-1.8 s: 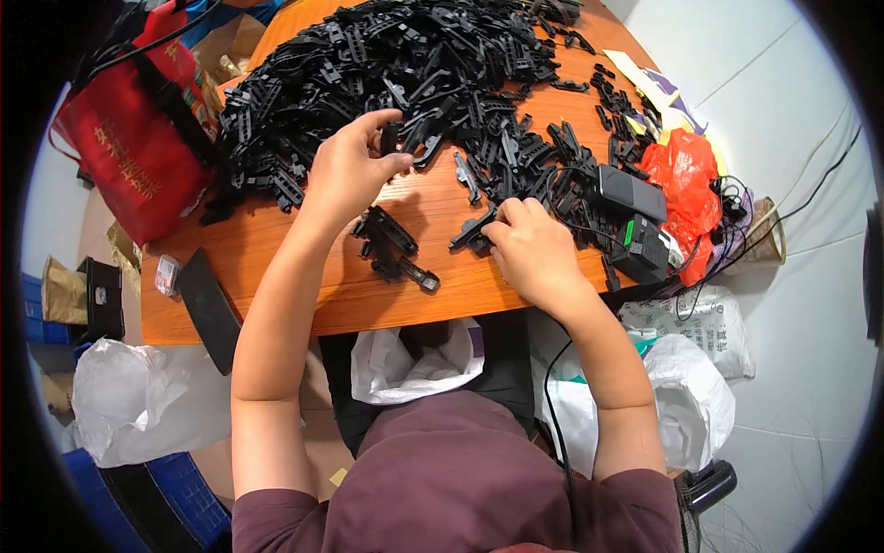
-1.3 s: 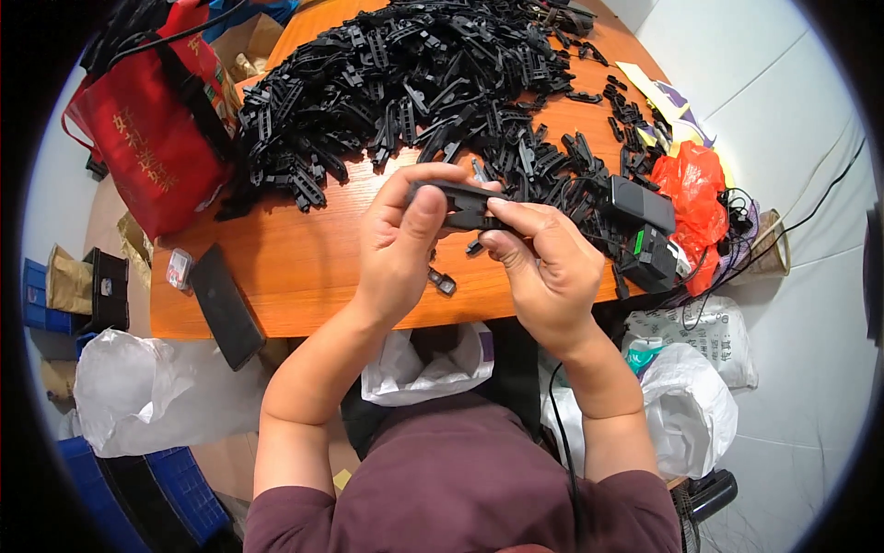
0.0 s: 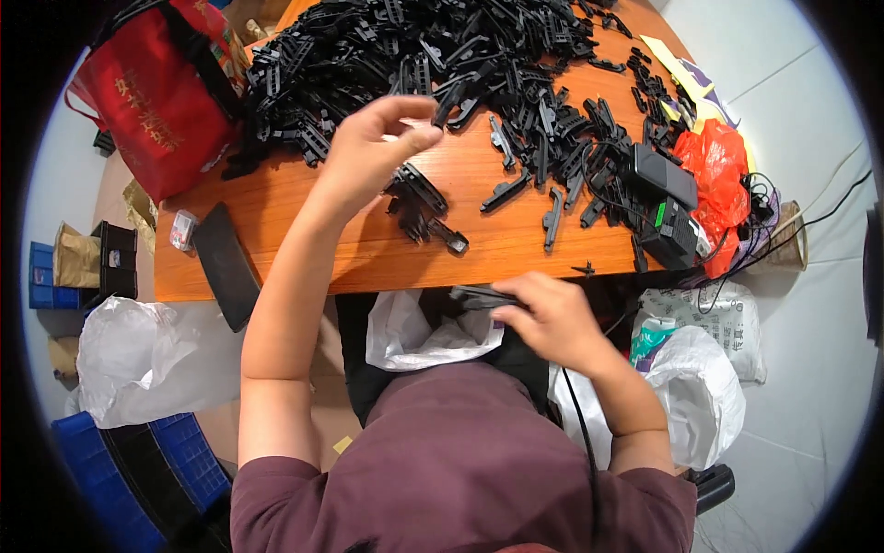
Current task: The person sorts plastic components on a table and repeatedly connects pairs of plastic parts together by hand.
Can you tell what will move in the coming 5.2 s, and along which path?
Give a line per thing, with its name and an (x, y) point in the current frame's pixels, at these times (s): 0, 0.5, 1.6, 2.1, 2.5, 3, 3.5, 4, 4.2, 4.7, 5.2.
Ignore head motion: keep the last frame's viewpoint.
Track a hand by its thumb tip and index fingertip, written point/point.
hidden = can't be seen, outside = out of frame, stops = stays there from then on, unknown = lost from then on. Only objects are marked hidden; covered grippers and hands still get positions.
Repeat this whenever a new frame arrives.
dark gray power bank: (664, 176) (664, 176) (664, 176) (664, 176) (664, 176) (664, 176) (664, 176) (664, 176) (664, 176) (643, 164) (729, 172)
long black plastic part: (506, 192) (491, 169) (504, 164) (506, 180) (496, 234) hidden hidden hidden hidden hidden hidden
short black plastic clip: (449, 236) (453, 246) (493, 186) (510, 204) (497, 244) hidden hidden hidden hidden hidden hidden
long black plastic part: hidden hidden hidden hidden hidden (426, 147) (352, 154) (450, 188) (473, 193) (475, 193) (457, 182)
left hand: (437, 125)/(437, 98) (472, 166)/(475, 160) (481, 167)/(498, 163) (486, 211)/(499, 166) (474, 224)/(486, 160) (411, 152)/(408, 144) (345, 149)/(346, 124) (443, 183)/(443, 154) (468, 190)/(470, 161) (471, 190)/(474, 164) (452, 179)/(454, 155)
right hand: (498, 312)/(502, 285) (461, 258)/(465, 241) (523, 198)/(523, 174) (526, 215)/(529, 181) (517, 251)/(519, 215) (445, 259)/(441, 238) (531, 211)/(532, 186) (598, 203)/(607, 184) (596, 207)/(602, 181) (645, 189)/(646, 154) (714, 158)/(723, 148)

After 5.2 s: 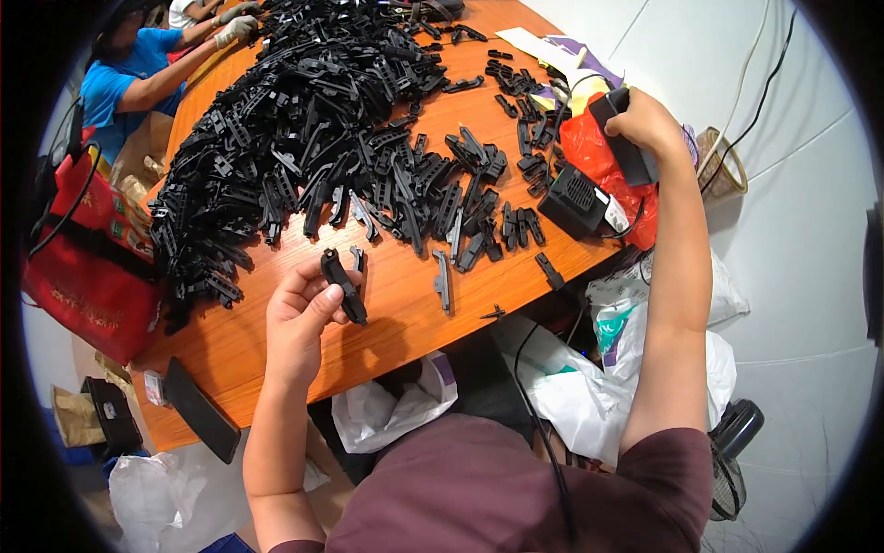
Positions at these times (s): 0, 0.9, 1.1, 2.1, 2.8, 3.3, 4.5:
dark gray power bank: (626, 138) (646, 150) stops
long black plastic part: (343, 286) (358, 268) (382, 266) (344, 311) hidden hidden hidden
short black plastic clip: hidden hidden (534, 221) (379, 315) hidden hidden hidden
long black plastic part: (358, 263) hidden hidden hidden (351, 282) (338, 255) (410, 311)
short black plastic clip: (550, 271) (550, 271) (550, 271) (550, 271) (548, 268) (546, 266) (414, 337)
left hand: (335, 288)/(332, 260) (348, 271)/(345, 240) (374, 269)/(367, 236) (359, 332)/(335, 291) (329, 282)/(333, 274) (336, 273)/(323, 244) (396, 342)/(391, 300)
right hand: (606, 131)/(614, 114) (538, 210)/(542, 203) (536, 232)/(540, 214) (371, 336)/(365, 279) (515, 275)/(524, 260) (553, 257)/(565, 236) (411, 348)/(417, 290)

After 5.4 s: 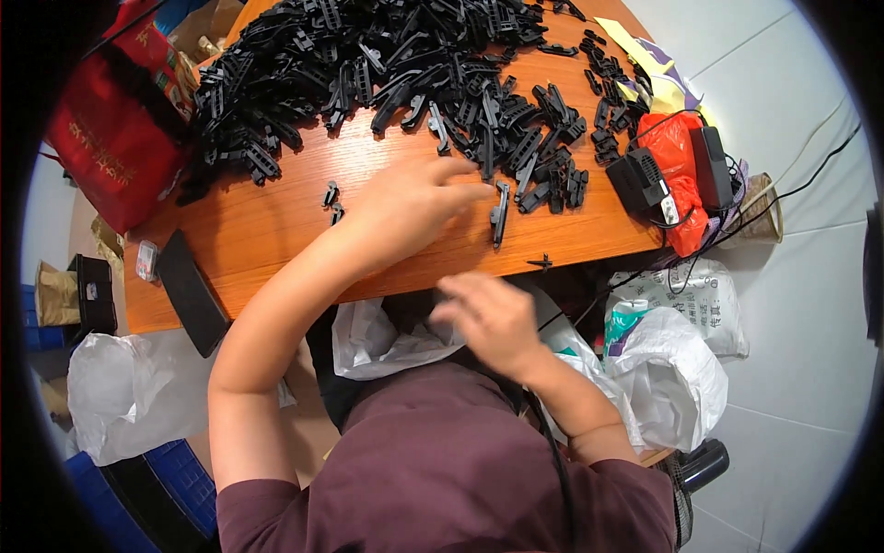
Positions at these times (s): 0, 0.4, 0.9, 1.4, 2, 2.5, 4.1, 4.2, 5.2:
long black plastic part: (499, 214) (480, 173) (471, 182) (471, 207) hidden hidden hidden hidden hidden
short black plastic clip: hidden (547, 191) (472, 202) (490, 229) hidden hidden hidden hidden hidden
long black plastic part: hidden hidden hidden hidden (478, 156) (446, 185) (461, 222) (461, 225) hidden
short black plastic clip: hidden hidden hidden hidden (574, 187) (581, 199) (489, 235) (482, 240) hidden
left hand: (459, 227)/(477, 184) (470, 183)/(462, 175) (466, 176)/(477, 176) (463, 238)/(472, 188) (481, 170)/(468, 152) (425, 193)/(432, 174) (455, 246)/(450, 192) (452, 250)/(456, 187) (400, 138)/(407, 122)
right hand: (451, 303)/(455, 284) (552, 192)/(559, 170) (496, 213)/(492, 184) (481, 238)/(496, 214) (462, 283)/(465, 266) (573, 196)/(578, 193) (469, 249)/(501, 203) (466, 258)/(499, 213) (553, 203)/(564, 195)

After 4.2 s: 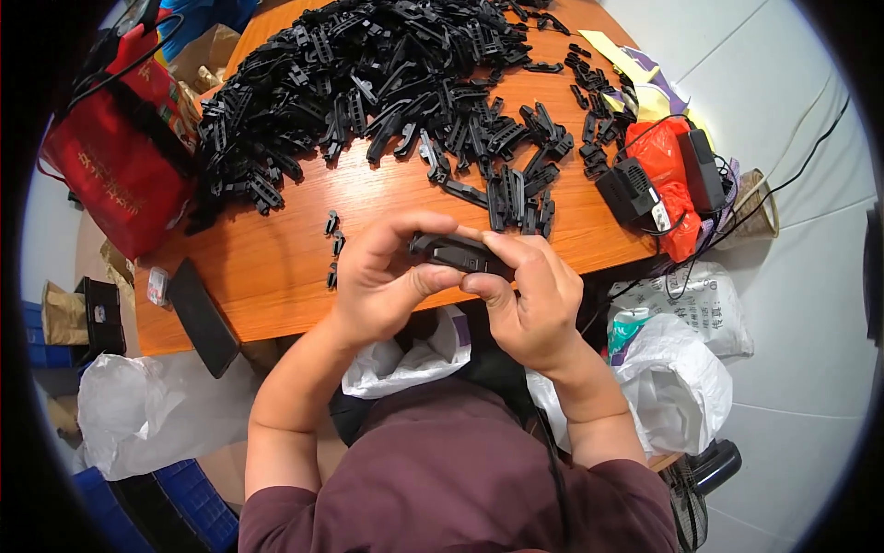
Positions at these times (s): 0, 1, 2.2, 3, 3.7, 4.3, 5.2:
long black plastic part: hidden (414, 163) (475, 235) hidden hidden hidden hidden
short black plastic clip: hidden (549, 211) (492, 253) hidden hidden hidden hidden
long black plastic part: (466, 194) (466, 194) (466, 194) (455, 189) (458, 203) (452, 232) hidden
short black plastic clip: hidden hidden hidden (544, 213) (475, 230) (478, 248) hidden
left hand: (445, 273)/(447, 213) (396, 166)/(403, 150) (464, 264)/(475, 217) (440, 192)/(434, 182) (453, 214)/(456, 207) (450, 265)/(464, 212) (471, 204)/(452, 194)
right hand: (460, 279)/(488, 235) (548, 220)/(558, 212) (492, 251)/(512, 216) (559, 215)/(549, 203) (491, 253)/(498, 235) (481, 248)/(495, 218) (554, 189)/(547, 179)

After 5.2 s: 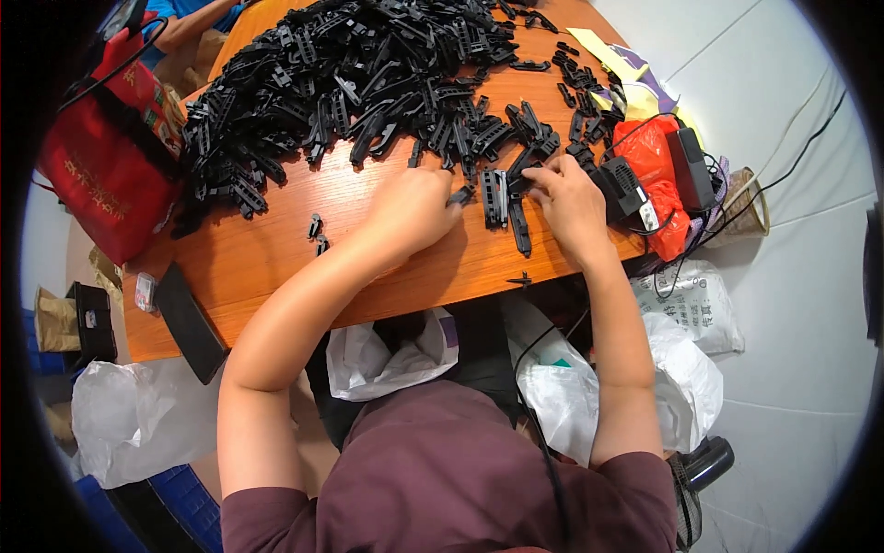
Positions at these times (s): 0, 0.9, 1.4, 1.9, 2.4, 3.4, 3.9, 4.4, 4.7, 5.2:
long black plastic part: (460, 198) (427, 227) (431, 239) hidden hidden hidden hidden hidden hidden hidden
short black plastic clip: (532, 182) (439, 244) (452, 255) hidden hidden hidden hidden hidden hidden hidden
long black plastic part: (490, 199) (490, 199) (490, 199) (482, 205) (450, 179) (416, 314) hidden hidden hidden hidden
short black plastic clip: hidden (530, 180) (530, 180) (525, 177) (466, 208) (425, 322) hidden hidden hidden hidden
long black plastic part: (503, 198) (503, 198) (503, 198) (503, 198) (503, 198) (503, 198) (499, 210) (444, 217) (403, 188) (420, 197)
short black plastic clip: hidden hidden hidden hidden hidden hidden hidden hidden (530, 158) (440, 162)
left hand: (455, 205)/(436, 195) (403, 259)/(421, 203) (419, 270)/(425, 208) (467, 202)/(471, 196) (431, 189)/(418, 177) (428, 231)/(441, 174) (487, 203)/(493, 195) (418, 224)/(420, 214) (402, 191)/(399, 187) (427, 176)/(435, 174)
right hand: (539, 188)/(532, 178) (442, 265)/(466, 244) (438, 273)/(465, 233) (532, 199)/(528, 186) (490, 218)/(500, 188) (436, 330)/(442, 302) (566, 164)/(555, 149) (544, 162)/(524, 146) (540, 162)/(530, 152) (456, 183)/(444, 153)

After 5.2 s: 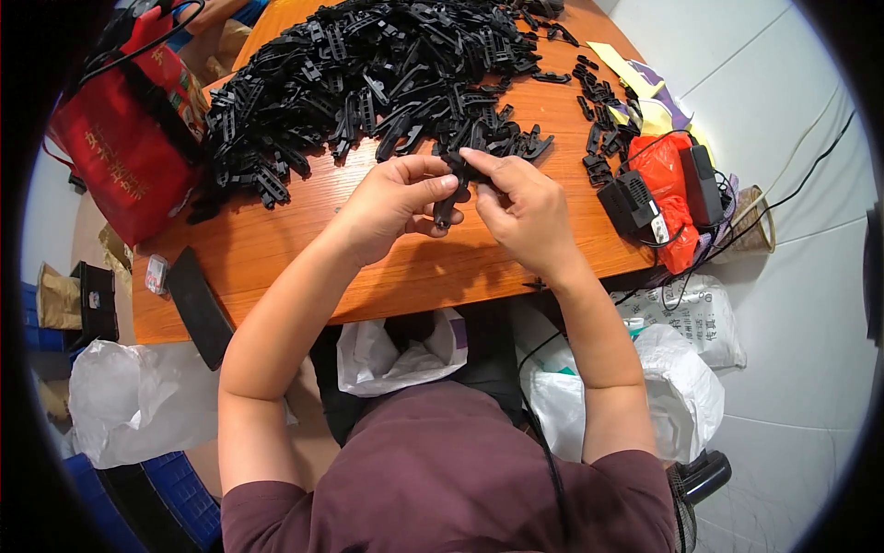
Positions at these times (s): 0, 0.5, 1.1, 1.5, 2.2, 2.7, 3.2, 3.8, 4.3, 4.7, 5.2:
long black plastic part: (447, 198) (455, 191) (463, 200) (486, 234) hidden hidden hidden hidden hidden hidden hidden
short black plastic clip: (467, 166) (499, 171) (475, 213) (501, 243) hidden hidden hidden hidden hidden hidden hidden
long black plastic part: hidden hidden hidden hidden (525, 246) (431, 192) (454, 206) (482, 221) (460, 293) hidden hidden
short black plastic clip: hidden hidden hidden hidden hidden (520, 123) (470, 217) (490, 238) (465, 298) hidden hidden
long black plastic part: hidden hidden hidden hidden hidden (524, 199) (524, 199) (524, 199) (524, 199) (528, 206) (455, 190)
left hand: (453, 179)/(460, 177) (452, 178)/(463, 177) (462, 226)/(463, 192) (465, 258)/(477, 214) (516, 242)/(515, 236) (450, 202)/(427, 182) (466, 180)/(461, 199) (471, 254)/(481, 203) (451, 281)/(460, 197) (508, 214)/(506, 200) (448, 185)/(451, 174)
right hand: (481, 187)/(471, 157) (503, 185)/(492, 166) (477, 223)/(484, 211) (496, 249)/(504, 223) (582, 200)/(585, 194) (531, 135)/(540, 132) (472, 226)/(474, 203) (478, 252)/(498, 224) (450, 317)/(462, 292) (547, 177)/(543, 170) (551, 160)/(551, 144)

